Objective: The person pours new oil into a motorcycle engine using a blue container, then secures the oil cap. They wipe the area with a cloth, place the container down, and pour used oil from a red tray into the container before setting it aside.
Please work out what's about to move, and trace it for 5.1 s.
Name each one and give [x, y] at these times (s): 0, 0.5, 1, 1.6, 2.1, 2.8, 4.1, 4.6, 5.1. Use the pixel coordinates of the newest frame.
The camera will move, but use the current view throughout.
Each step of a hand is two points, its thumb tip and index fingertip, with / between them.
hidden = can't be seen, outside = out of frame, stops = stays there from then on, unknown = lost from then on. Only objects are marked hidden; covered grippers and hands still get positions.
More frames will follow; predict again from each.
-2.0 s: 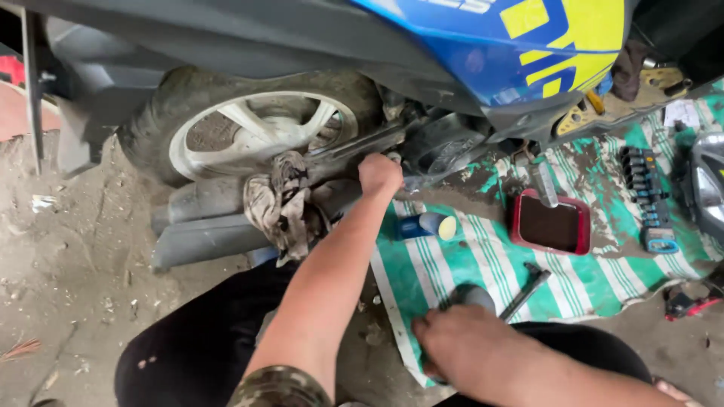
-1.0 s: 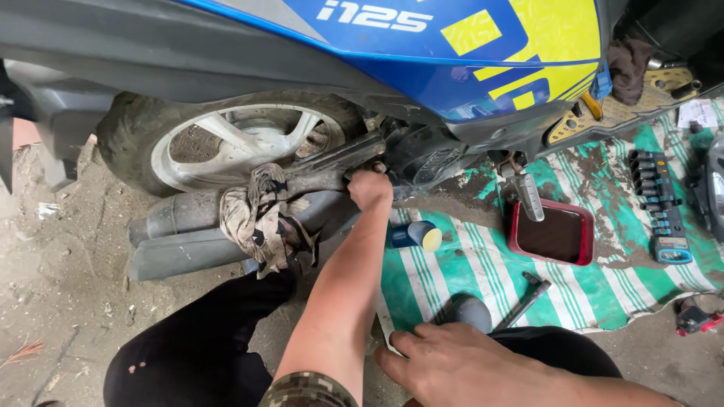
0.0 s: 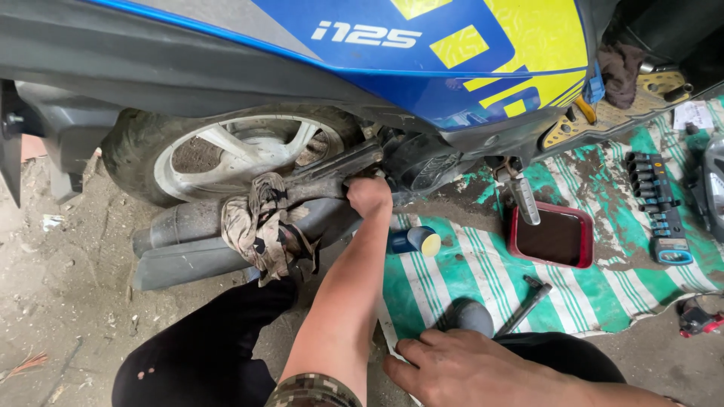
grey oil filler cap: [379, 174] [375, 186] [377, 176] hidden hidden [365, 182] stops
yellow-handled pliers: [585, 110] [585, 110] [585, 110] [585, 110] [585, 110] [585, 110] [610, 230] [441, 301] [395, 277]
left hand: [371, 173]/[368, 182] [364, 184]/[372, 188] [375, 178]/[372, 186] [377, 185]/[386, 195] [382, 181]/[379, 189] [326, 335]/[343, 312] [321, 328]/[332, 292] [323, 337]/[332, 302] [323, 345]/[333, 305]
right hand: [421, 387]/[394, 365] [419, 385]/[397, 364] [423, 392]/[393, 367] [429, 395]/[400, 372] [418, 395]/[390, 374] [602, 190]/[602, 173] [666, 219]/[608, 199] [515, 319]/[424, 283] [399, 283]/[402, 287]

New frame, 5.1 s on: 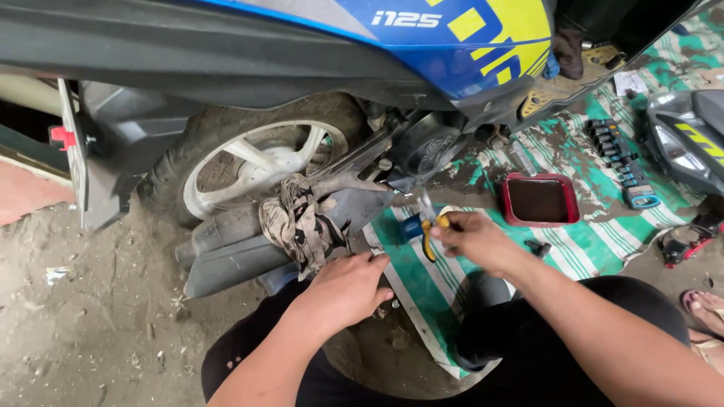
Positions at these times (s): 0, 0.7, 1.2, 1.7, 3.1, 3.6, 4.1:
yellow-handled pliers: [430, 224] [399, 186] [394, 168] [391, 170] [400, 167] hidden hidden
right hand: [433, 232]/[436, 237] [415, 195]/[416, 173] [412, 167]/[414, 157] [409, 170]/[410, 158] [423, 184]/[425, 167] [416, 180]/[420, 170] [415, 176]/[418, 165]

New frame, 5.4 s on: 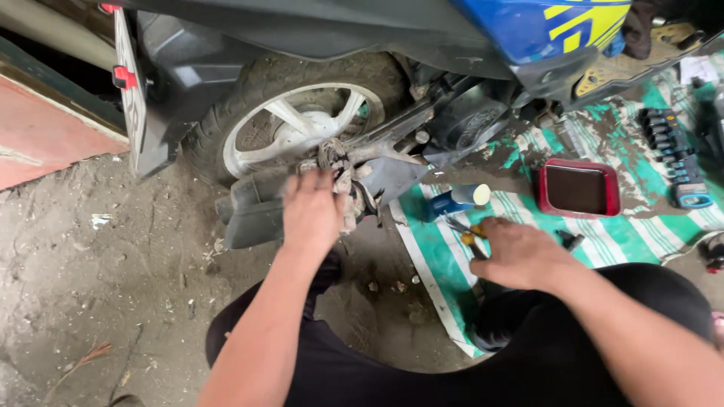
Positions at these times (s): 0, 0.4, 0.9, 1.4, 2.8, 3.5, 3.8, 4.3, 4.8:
yellow-handled pliers: [469, 234] [456, 257] [598, 173] [636, 71] [662, 62] stops
dirty beige rag: [343, 183] [343, 183] [356, 210] [419, 247] [428, 240] [405, 227] [391, 246] [420, 227] [386, 246]
left hand: [341, 195]/[331, 174] [338, 161]/[332, 161] [330, 151]/[326, 161] [394, 241]/[386, 250] [424, 275]/[428, 235] [410, 263]/[404, 229] [392, 272]/[381, 235] [397, 257]/[401, 259] [385, 242]/[394, 237]
right hand: [470, 263]/[493, 237] [457, 279]/[463, 256] [564, 211]/[552, 186] [625, 68]/[632, 88] [427, 222]/[415, 225] [402, 223]/[387, 226] [395, 219]/[379, 225] [428, 208]/[414, 204] [428, 249]/[427, 237]

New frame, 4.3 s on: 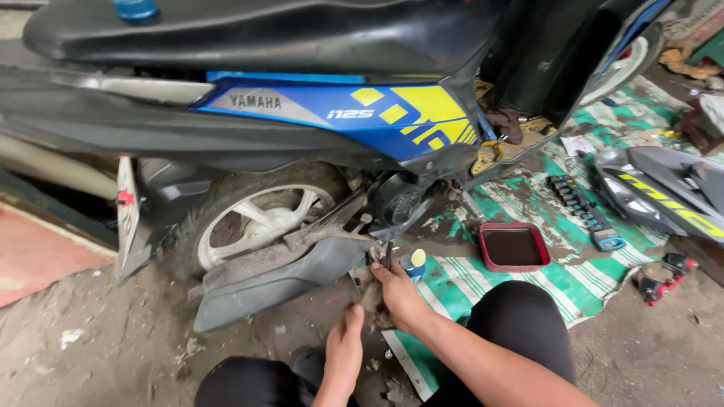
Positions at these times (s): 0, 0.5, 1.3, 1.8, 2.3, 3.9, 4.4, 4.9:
dirty beige rag: [373, 285] [345, 306] [381, 297] [377, 304] [405, 348] hidden hidden [428, 341]
rolled paper funnel: [415, 260] [415, 260] [415, 260] [415, 260] [415, 260] [398, 239] [389, 230] [384, 230]
left hand: [356, 315]/[365, 317] [341, 303]/[352, 297] [384, 310]/[382, 295] [368, 304]/[378, 299] [394, 306]/[390, 288] [404, 257]/[389, 244] [398, 250]/[385, 246] [394, 245]/[383, 243]
right hand: [376, 267]/[367, 265] [375, 304]/[380, 293] [385, 271]/[384, 279] [371, 270]/[377, 281] [426, 357]/[432, 358] unknown

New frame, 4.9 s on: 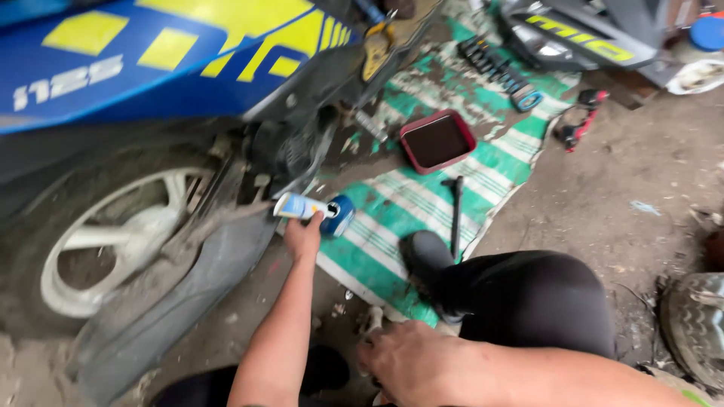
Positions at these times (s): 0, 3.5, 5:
dirty beige rag: [371, 328] [411, 295] [360, 283]
left hand: [319, 215]/[307, 215] outside outside
right hand: [385, 383]/[374, 359] [454, 310]/[434, 304] [370, 259]/[355, 262]

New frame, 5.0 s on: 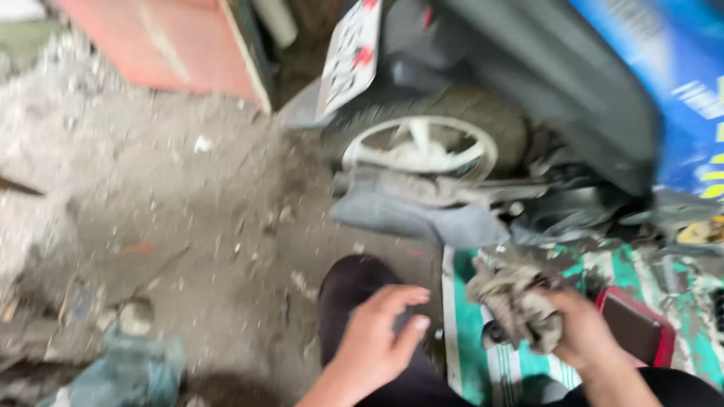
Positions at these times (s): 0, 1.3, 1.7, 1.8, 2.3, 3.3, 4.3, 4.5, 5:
dirty beige rag: [515, 300] hidden hidden hidden [609, 226] hidden hidden hidden hidden
blue oil bottle: [496, 336] [554, 238] [555, 235] [554, 233] [531, 229] [542, 225] [541, 244] [557, 254] [579, 265]
blue bottle cap: hidden hidden hidden hidden hidden hidden [530, 238] [552, 249] [578, 257]
left hand: [414, 313]/[418, 291] [546, 250]/[555, 232] [542, 232]/[549, 219] [533, 221]/[539, 216] [512, 230]/[506, 215] [519, 233]/[528, 216] [528, 249]/[515, 227] [540, 255]/[552, 241] [565, 261]/[571, 249]
right hand: [548, 293]/[526, 282] outside [641, 309]/[634, 289] [622, 304]/[618, 283] [659, 242]/[635, 228] unknown

